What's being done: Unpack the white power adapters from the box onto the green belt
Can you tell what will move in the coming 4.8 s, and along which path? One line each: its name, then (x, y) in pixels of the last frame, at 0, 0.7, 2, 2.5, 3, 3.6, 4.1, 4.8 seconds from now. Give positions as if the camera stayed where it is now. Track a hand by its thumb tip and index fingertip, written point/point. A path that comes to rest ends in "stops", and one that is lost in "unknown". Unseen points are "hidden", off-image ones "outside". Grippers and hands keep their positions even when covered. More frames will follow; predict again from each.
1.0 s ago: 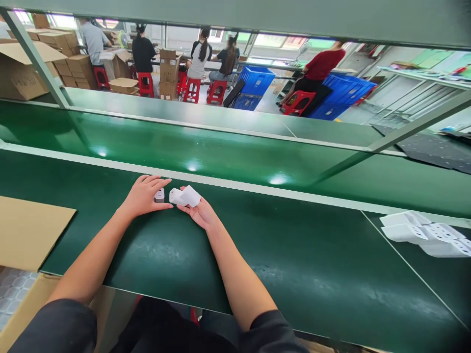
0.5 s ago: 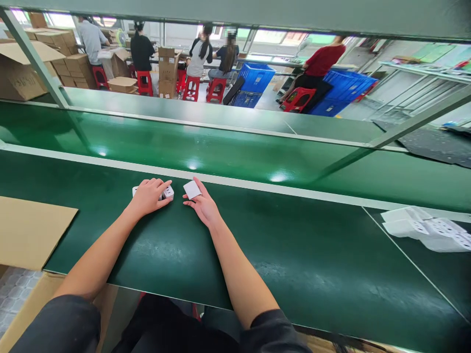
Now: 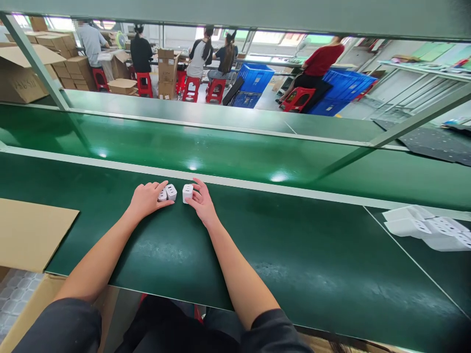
bunch of white power adapters: (170, 193) (167, 195) hidden hidden hidden hidden (165, 176) (165, 176)
bunch of white power adapters: hidden hidden hidden hidden hidden hidden (239, 231) (178, 196)
right hand: (185, 198)/(192, 179) (181, 204)/(181, 184) outside outside outside unknown

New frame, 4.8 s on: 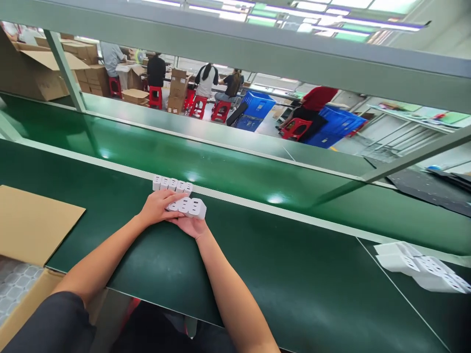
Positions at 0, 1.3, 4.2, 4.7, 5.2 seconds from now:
bunch of white power adapters: (184, 206) (173, 200) hidden hidden (172, 193)
left hand: (182, 214)/(185, 195) (160, 187)/(156, 171) unknown
right hand: (185, 203)/(172, 196) (187, 210)/(186, 194) outside outside unknown

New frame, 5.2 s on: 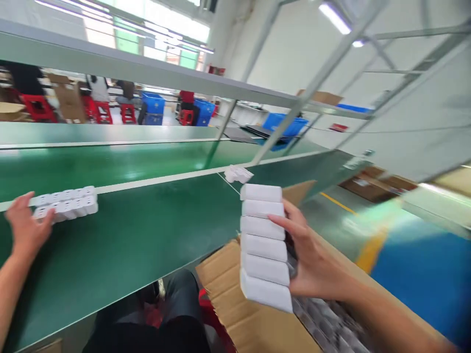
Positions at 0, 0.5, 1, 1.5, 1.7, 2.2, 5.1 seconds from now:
bunch of white power adapters: (264, 247) (82, 219) (80, 218) (74, 219) (73, 221) (73, 221) hidden
left hand: (56, 207)/(36, 191) (85, 234)/(76, 205) (84, 228)/(82, 209) (75, 230)/(73, 213) (79, 230)/(75, 210) (85, 229)/(84, 212) unknown
right hand: (256, 268)/(262, 212) (88, 217)/(79, 212) (92, 216)/(86, 215) (92, 219)/(89, 211) (90, 220)/(88, 213) (90, 221)/(88, 222) (285, 274)/(245, 246)

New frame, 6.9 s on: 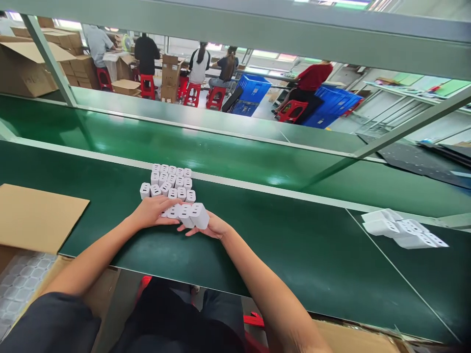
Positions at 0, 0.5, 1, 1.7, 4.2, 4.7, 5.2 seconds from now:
bunch of white power adapters: (181, 213) (178, 209) (175, 211) (174, 206) hidden hidden (163, 203)
left hand: (177, 221)/(179, 202) (174, 217)/(174, 198) (189, 225)/(193, 208) (183, 217)/(184, 206) unknown
right hand: (192, 216)/(179, 206) (194, 218)/(186, 202) (195, 218)/(185, 212) (209, 214)/(200, 205) outside/(400, 346) outside outside

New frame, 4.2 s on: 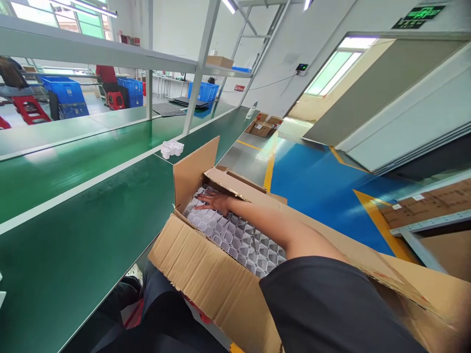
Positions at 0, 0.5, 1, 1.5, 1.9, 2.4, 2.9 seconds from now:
bunch of white power adapters: hidden hidden (167, 230) outside outside outside outside
right hand: (224, 213)/(195, 208) (228, 220)/(197, 210) (176, 249)/(154, 197) outside outside outside outside

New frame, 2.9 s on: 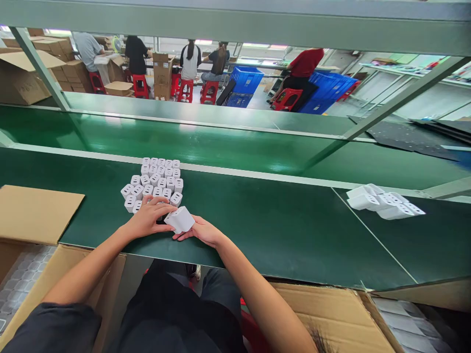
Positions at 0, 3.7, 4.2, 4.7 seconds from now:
bunch of white power adapters: (160, 213) hidden (139, 206) (139, 206)
bunch of white power adapters: hidden outside (236, 215) (188, 234)
right hand: (180, 218)/(172, 220) outside (237, 223)/(230, 188) unknown

